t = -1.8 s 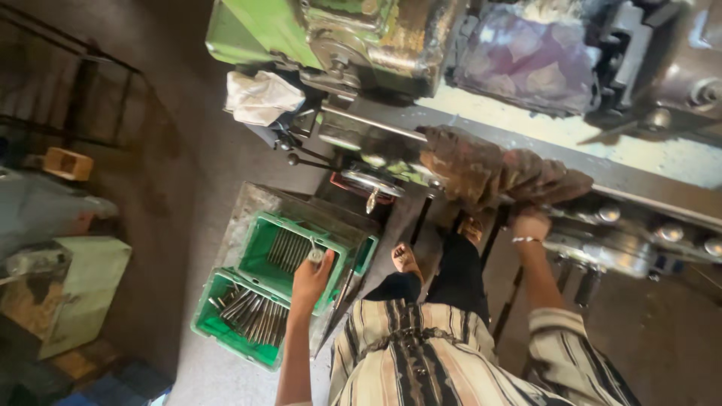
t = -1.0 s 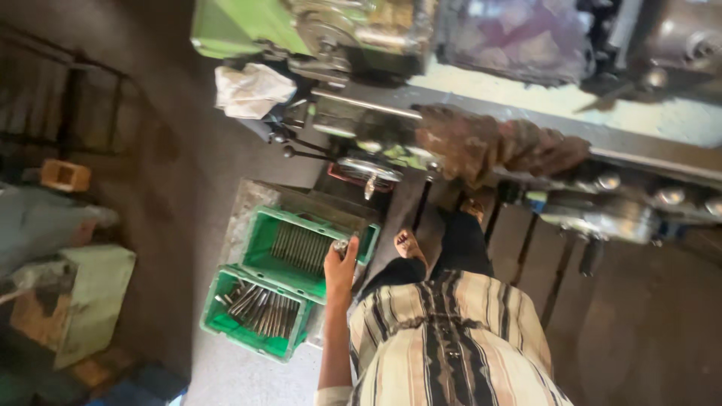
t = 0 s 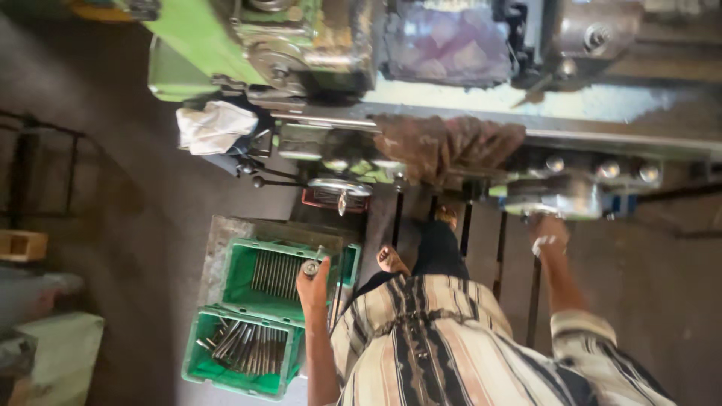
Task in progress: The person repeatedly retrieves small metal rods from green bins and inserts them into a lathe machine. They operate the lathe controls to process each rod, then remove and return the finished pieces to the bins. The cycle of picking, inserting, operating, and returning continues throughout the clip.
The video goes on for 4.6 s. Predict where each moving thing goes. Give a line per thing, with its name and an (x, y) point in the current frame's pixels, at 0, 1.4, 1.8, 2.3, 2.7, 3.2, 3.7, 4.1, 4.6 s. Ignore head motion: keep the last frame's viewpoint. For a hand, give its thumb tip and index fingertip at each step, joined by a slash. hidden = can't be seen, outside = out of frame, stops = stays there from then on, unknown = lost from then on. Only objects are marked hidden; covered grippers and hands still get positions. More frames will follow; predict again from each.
steel rod: (310, 271) (335, 283) (340, 262) (279, 276) hidden hidden hidden hidden hidden
steel rod: hidden hidden hidden hidden hidden hidden (242, 336) (363, 226) (372, 246)
metal drive collar: (310, 268) (376, 277) (340, 259) (490, 204) (528, 248) (487, 234) (422, 226) (362, 220) (372, 241)
small metal wrench: hidden hidden hidden hidden hidden hidden hidden (385, 210) (397, 249)
metal feed handwheel: (551, 198) (562, 215) stops
left hand: (325, 259)/(323, 268) (365, 263)/(360, 279) (345, 248)/(353, 258) (289, 280)/(267, 272) unknown
right hand: (521, 212)/(533, 208) (383, 251)/(395, 263) (355, 244)/(362, 252) (478, 204)/(485, 202) (532, 241)/(536, 236) (481, 232)/(484, 229) (453, 246)/(455, 242) (383, 209)/(386, 207) (390, 253)/(397, 245)

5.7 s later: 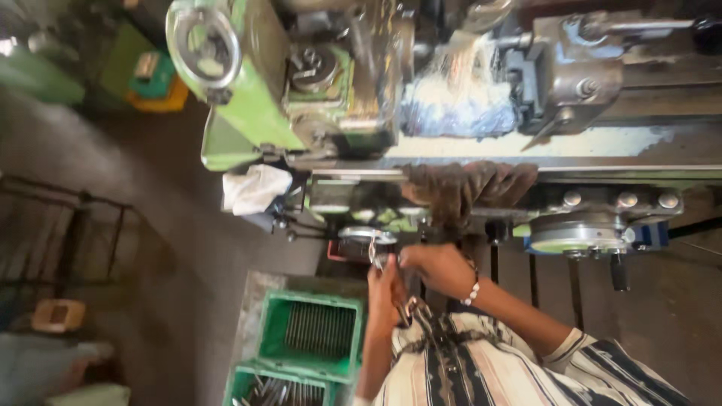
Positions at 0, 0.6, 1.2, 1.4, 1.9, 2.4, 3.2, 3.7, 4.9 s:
steel rod: (487, 45) (487, 45) (487, 45) (487, 45) (487, 45) (487, 45) (487, 45) (472, 58) (474, 75)
steel rod: (393, 291) (410, 269) (476, 193) (490, 178) (513, 123) (491, 149) (494, 63) (489, 87) (474, 67)
metal drive collar: (384, 262) (406, 248) (481, 158) (507, 141) (525, 81) (486, 109) (461, 61) hidden (449, 62)
metal drive collar: hidden hidden hidden hidden hidden (438, 58) (438, 58) (445, 74) (432, 97)
small metal wrench: hidden hidden (510, 185) (533, 172) (546, 121) (614, 121) hidden hidden hidden
tailstock lever with black knob: (652, 25) (652, 25) (652, 25) (652, 25) (652, 25) (652, 25) (656, 45) (649, 58) (642, 56)
left hand: (386, 257)/(389, 267) (419, 246)/(426, 255) (486, 190)/(472, 184) (514, 173)/(496, 189) (526, 123)/(516, 142) (484, 125)/(487, 132) (472, 52)/(469, 54) (460, 53)/(463, 69) (445, 69)/(440, 71)
right hand: (415, 263)/(410, 257) (426, 253)/(433, 241) (499, 181)/(528, 187) (518, 170)/(541, 172) (540, 113)/(559, 126) (615, 117)/(609, 125) (672, 52)/(698, 45) (675, 63)/(693, 62) (674, 60)/(694, 59)

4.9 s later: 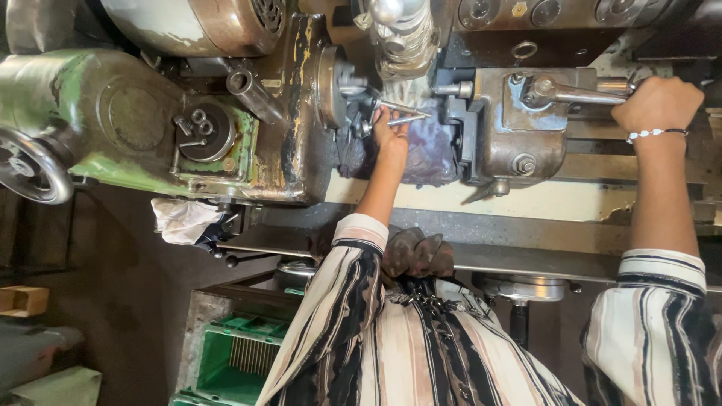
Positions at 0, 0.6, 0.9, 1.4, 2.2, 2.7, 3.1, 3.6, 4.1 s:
steel rod: (400, 120) (410, 116) (397, 106) (397, 103) (392, 120) (321, 203) (296, 308) (266, 369) (270, 390)
steel rod: (402, 108) (408, 103) (399, 95) (401, 91) (403, 91) (403, 91) hidden hidden hidden
metal drive collar: (364, 129) (373, 125) (361, 119) (362, 118) (358, 115) (329, 188) (309, 298) (304, 341) (329, 369)
tailstock lever with black knob: (592, 96) (592, 95) (593, 97) (591, 112) (597, 96) (597, 96) hidden hidden hidden
left hand: (381, 94)/(378, 93) (389, 90)/(384, 88) (377, 83)/(372, 82) (372, 82)/(374, 81) (371, 82)/(372, 78) (347, 194)/(337, 192) (327, 289)/(325, 292) (314, 320)/(310, 333) (326, 350)/(321, 358)
right hand: (624, 105)/(644, 108) (628, 106)/(642, 107) (630, 106)/(645, 108) (616, 128)/(639, 127) (682, 229)/(699, 239) (514, 221)/(509, 221) (372, 293)/(373, 301) (341, 302)/(339, 316) (346, 328)/(353, 341)

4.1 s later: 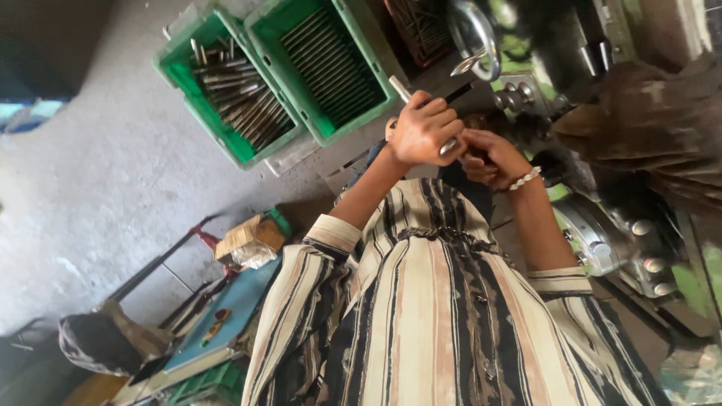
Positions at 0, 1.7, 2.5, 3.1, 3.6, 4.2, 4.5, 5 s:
steel rod: hidden hidden hidden hidden hidden hidden (271, 95) (404, 101)
metal drive collar: (448, 148) (528, 201) (539, 190) (531, 180) (531, 174) (514, 178) (519, 197) (493, 120)
green bin of neatly stacked rods: (322, 65) (340, 89) (362, 66) (347, 40) stops
green bin of loose rods: (231, 88) (231, 88) (231, 88) (231, 88) (258, 118) (267, 98) stops
left hand: (457, 129)/(447, 131) (393, 50)/(358, 21) (412, 21)/outside (296, 132)/(294, 156) (300, 125)/(293, 132) (292, 101)/(284, 83) (284, 95)/(285, 82) (409, 85)/(422, 79)
right hand: (471, 128)/(467, 145) (541, 197)/(545, 196) (554, 187)/(557, 186) (542, 178)/(546, 176) (540, 169)/(547, 167) (522, 172)/(528, 172) (531, 194)/(536, 194) (507, 130)/(513, 128)

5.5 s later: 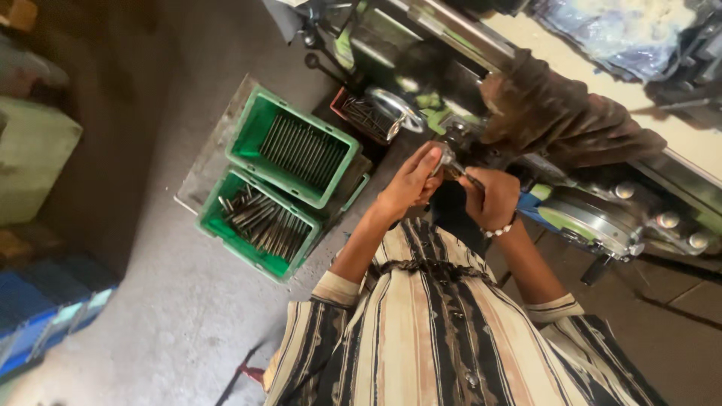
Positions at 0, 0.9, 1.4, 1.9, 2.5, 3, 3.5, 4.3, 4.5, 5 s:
steel rod: (438, 161) (504, 153) (526, 136) (576, 111) (640, 89) (650, 72) (672, 24) outside outside outside
metal drive collar: (444, 156) (510, 147) (579, 85) (637, 82) (718, 34) (716, 28) outside outside outside outside
small metal wrench: (472, 179) (533, 147) (582, 120) (632, 123) (685, 95) (706, 97) hidden hidden hidden hidden
left hand: (434, 151)/(446, 157) (494, 164)/(494, 147) (555, 100)/(541, 108) (618, 114)/(589, 126) (693, 72)/(656, 94) (693, 82)/(641, 95) outside/(708, 11) outside outside outside
right hand: (461, 176)/(470, 171) (515, 160)/(501, 181) (581, 136)/(595, 106) (621, 137)/(647, 120) (674, 99)/(705, 86) (701, 81)/(713, 95) outside outside outside outside

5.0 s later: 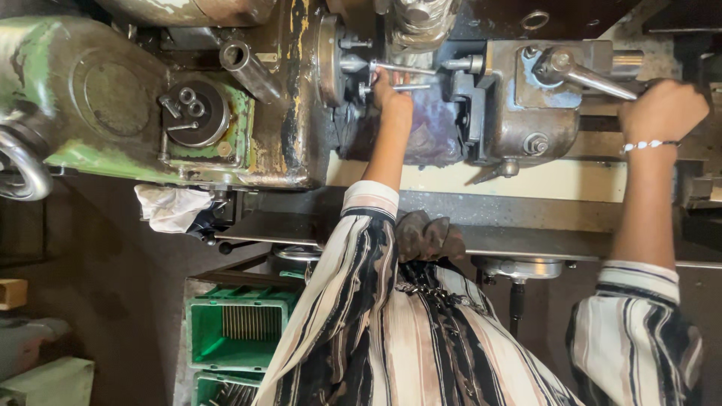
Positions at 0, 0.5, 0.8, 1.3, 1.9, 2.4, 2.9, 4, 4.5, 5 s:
steel rod: (406, 88) (405, 85) (397, 100) (344, 148) (299, 310) (283, 354) (274, 373) (300, 373) hidden hidden
metal drive collar: (363, 90) (364, 90) (359, 95) (336, 131) (300, 314) (320, 359) (300, 364) (278, 359) (342, 340) (395, 323)
metal feed handwheel: (519, 267) (519, 267) (519, 267) (516, 267) (501, 281) (501, 281) (501, 281) hidden hidden hidden
left hand: (374, 52)/(376, 53) (372, 52)/(381, 54) (361, 59)/(378, 56) (366, 131)/(355, 131) (330, 284)/(329, 289) (345, 322)/(336, 324) (328, 322)/(319, 329) (300, 314)/(327, 321) unknown
right hand: (634, 103)/(653, 105) (631, 104)/(648, 103) (675, 145)/(714, 146) (511, 218)/(517, 206) (349, 274)/(345, 282) (357, 300)/(363, 306) (343, 293)/(347, 305) (317, 308)/(319, 300) (476, 269)/(478, 264) (448, 287)/(448, 281)

